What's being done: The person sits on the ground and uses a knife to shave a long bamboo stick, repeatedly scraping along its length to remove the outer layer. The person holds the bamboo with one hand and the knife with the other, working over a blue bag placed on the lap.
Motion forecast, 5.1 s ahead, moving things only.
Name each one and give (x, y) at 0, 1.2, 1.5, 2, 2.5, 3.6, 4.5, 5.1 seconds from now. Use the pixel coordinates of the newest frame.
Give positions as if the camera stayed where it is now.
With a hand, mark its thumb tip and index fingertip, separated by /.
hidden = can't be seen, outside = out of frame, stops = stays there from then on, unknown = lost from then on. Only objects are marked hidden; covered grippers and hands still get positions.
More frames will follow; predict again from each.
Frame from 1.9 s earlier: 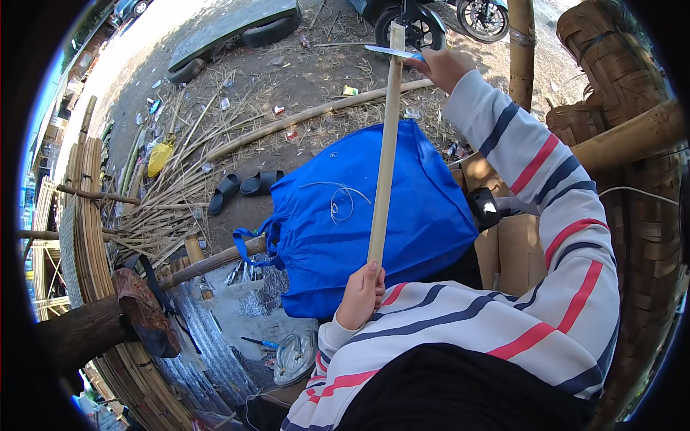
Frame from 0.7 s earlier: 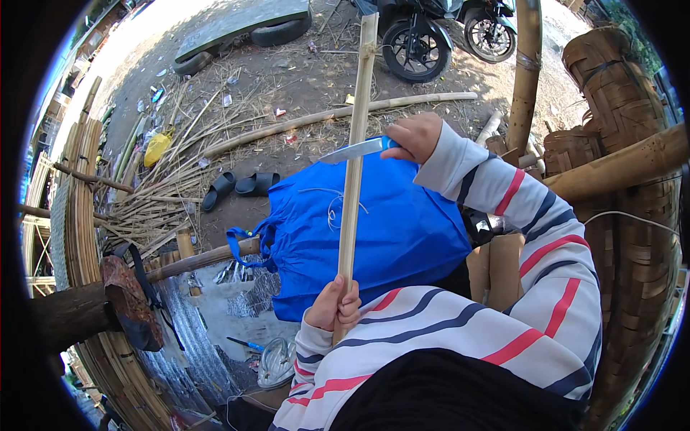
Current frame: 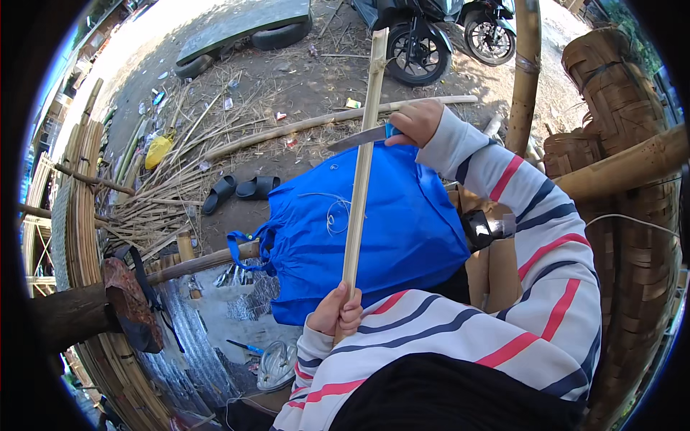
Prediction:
long split bamboo stick: (361, 183) (326, 191) (341, 175) (361, 143) (437, 146) (305, 165) (271, 221) (296, 230)
knife with blue handle: (375, 134) hidden hidden hidden hidden (413, 119) (353, 279) (351, 209)
left hand: (339, 279)/(345, 308) (315, 253)/(330, 282) (325, 244)/(338, 275) (395, 108)/(395, 121) (463, 178)/(446, 183) (306, 172)/(320, 208) (262, 217)/(285, 223) (290, 232)/(309, 238)
right hand: (395, 107)/(414, 97) outside outside (454, 0)/(422, 0) (372, 17)/(365, 39) (422, 112)/(413, 143) (378, 294)/(375, 276) (360, 243)/(376, 230)

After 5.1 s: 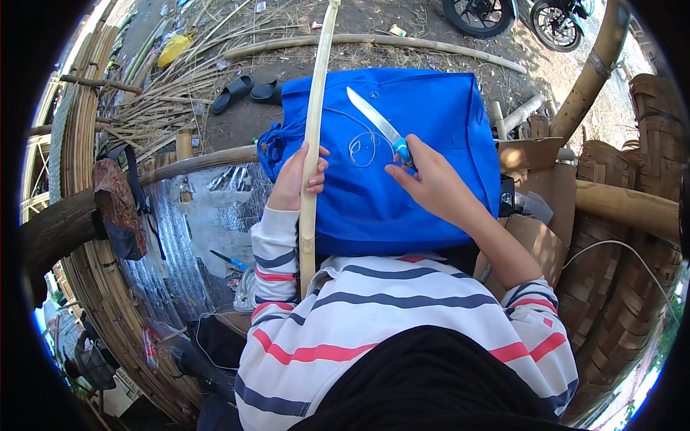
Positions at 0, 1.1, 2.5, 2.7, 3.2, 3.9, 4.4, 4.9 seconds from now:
long split bamboo stick: (313, 140) (323, 140) (322, 141) (323, 148) (320, 146) (350, 169) (318, 165) (312, 161)
knife with blue handle: (386, 129) (470, 55) (501, 99) (535, 119) (381, 222) (422, 219) (367, 181) (405, 74)
blue fabric bag: (388, 162) (391, 163) (396, 155) (398, 164) (393, 164) (390, 175) stops
thin curled bamboo shaving: (362, 142) (362, 142) (362, 142) (362, 142) (362, 142) (362, 142) (362, 142) (340, 106)
left hand: (305, 141)/(324, 152) (315, 160)/(332, 172) (313, 161)/(329, 173) (314, 171)/(331, 183) (311, 147)/(331, 163) (344, 165)/(359, 184) (311, 181)/(327, 192) (306, 192)/(319, 202)
right hand: (387, 170)/(408, 162) (464, 74)/(472, 73) (487, 96)/(476, 101) (514, 119)/(516, 117) (399, 245)/(408, 230) (429, 249)/(443, 245) (379, 179)/(392, 205) (409, 67)/(396, 80)

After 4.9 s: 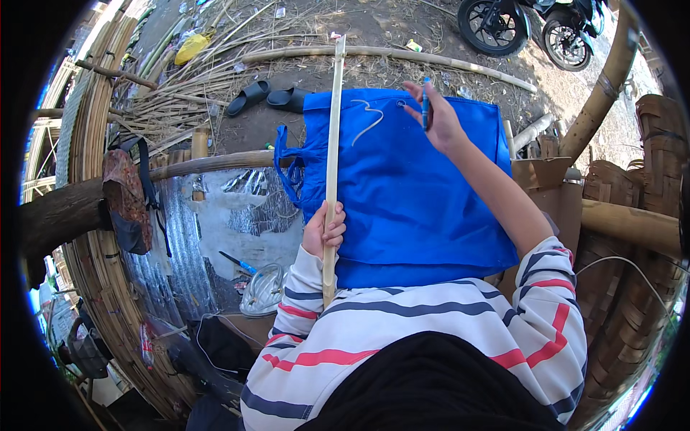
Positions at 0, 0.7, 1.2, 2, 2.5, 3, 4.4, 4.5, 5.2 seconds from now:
long split bamboo stick: (332, 170) (350, 158) (413, 149) (412, 130) (414, 135) (406, 143) (421, 135) (424, 139) (414, 146)
knife with blue handle: (426, 92) (446, 71) (444, 75) (405, 138) (403, 135) (403, 128) (408, 151) (441, 88) (421, 118)
left hand: (324, 201)/(336, 210) (335, 193)/(351, 209) (383, 203)/(391, 229) (382, 204)/(387, 226) (387, 206)/(391, 227) (383, 204)/(387, 223) (385, 217)/(387, 237) (391, 216)/(393, 236) (388, 222)/(388, 242)
right hand: (430, 84)/(417, 96) (445, 66)/(433, 82) (440, 101)/(464, 111) (417, 156)/(447, 152) (418, 154)/(447, 145) (413, 144)/(443, 135) (428, 143)/(453, 133) (446, 119)/(470, 115) (442, 115)/(463, 107)

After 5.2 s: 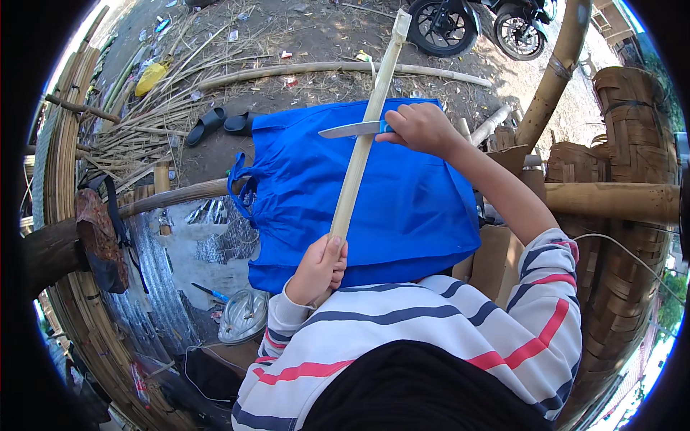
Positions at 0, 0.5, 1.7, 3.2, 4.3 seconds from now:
long split bamboo stick: (360, 157) (361, 152) (343, 138) (301, 172) (341, 153)
knife with blue handle: (367, 128) (376, 91) (416, 61) (398, 126) (349, 140)
blue fabric bag: (361, 197) (361, 197) (361, 197) (351, 195) (353, 183)
left hand: (342, 236)/(345, 256) (338, 239)/(342, 257) (324, 241)/(330, 259) (302, 175)/(310, 193) (326, 214)/(328, 241)
right hand: (387, 122)/(409, 111) (392, 100)/(413, 94) (426, 68)/(446, 75) (402, 141)/(416, 149) (365, 138)/(395, 128)

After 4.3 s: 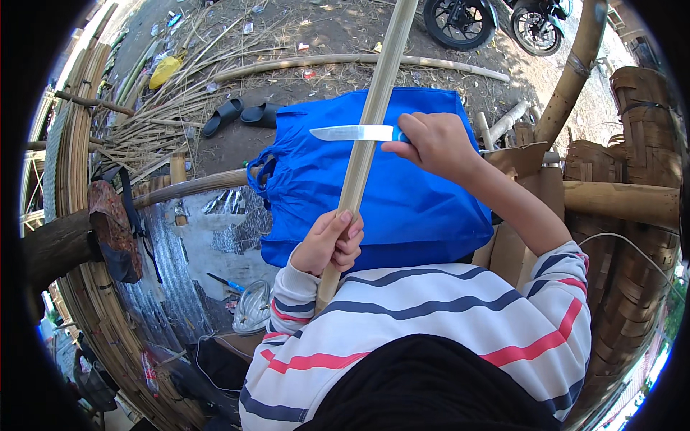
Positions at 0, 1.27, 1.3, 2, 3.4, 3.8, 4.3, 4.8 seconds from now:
long split bamboo stick: (364, 145) (363, 133) (366, 135) (326, 146) (364, 152) (319, 156) (377, 157) (373, 156)
knife with blue handle: (372, 133) (385, 80) (400, 48) (429, 86) (427, 100) (383, 140) (392, 127) (401, 107)
left hand: (349, 206)/(350, 233) (348, 203)/(350, 227) (349, 203)/(350, 227) (324, 184)/(330, 200) (355, 191)/(358, 208) (318, 180)/(327, 200) (368, 188)/(370, 212) (360, 200)/(360, 223)
right hand: (389, 131)/(418, 121) (402, 73)/(424, 78) (407, 63)/(428, 71) (414, 107)/(436, 114) (426, 128)/(437, 130) (393, 158)/(408, 163) (397, 153)/(419, 151) (411, 122)/(432, 123)

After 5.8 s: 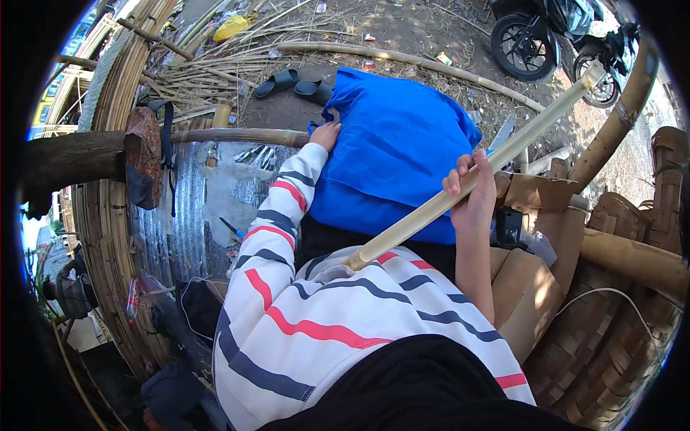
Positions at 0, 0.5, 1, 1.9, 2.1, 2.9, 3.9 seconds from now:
long split bamboo stick: (482, 170) (497, 187) (460, 143) (407, 128) (405, 145) (350, 86) (347, 114)
knife with blue handle: (498, 140) (513, 157) (456, 120) (436, 127) (364, 141) (310, 244) (424, 110)
left hand: (340, 126)/(335, 124) (348, 151)/(344, 145) (362, 168)/(370, 165) (391, 154)/(396, 169) (393, 169)/(391, 171) (358, 53)/(362, 60) (384, 63)/(378, 67)
right hand: (485, 151)/(475, 164) (500, 170)/(488, 180) (442, 136)/(432, 156) (419, 139)/(423, 155) (363, 159)/(372, 163) (322, 276)/(321, 276) (410, 131)/(410, 143)

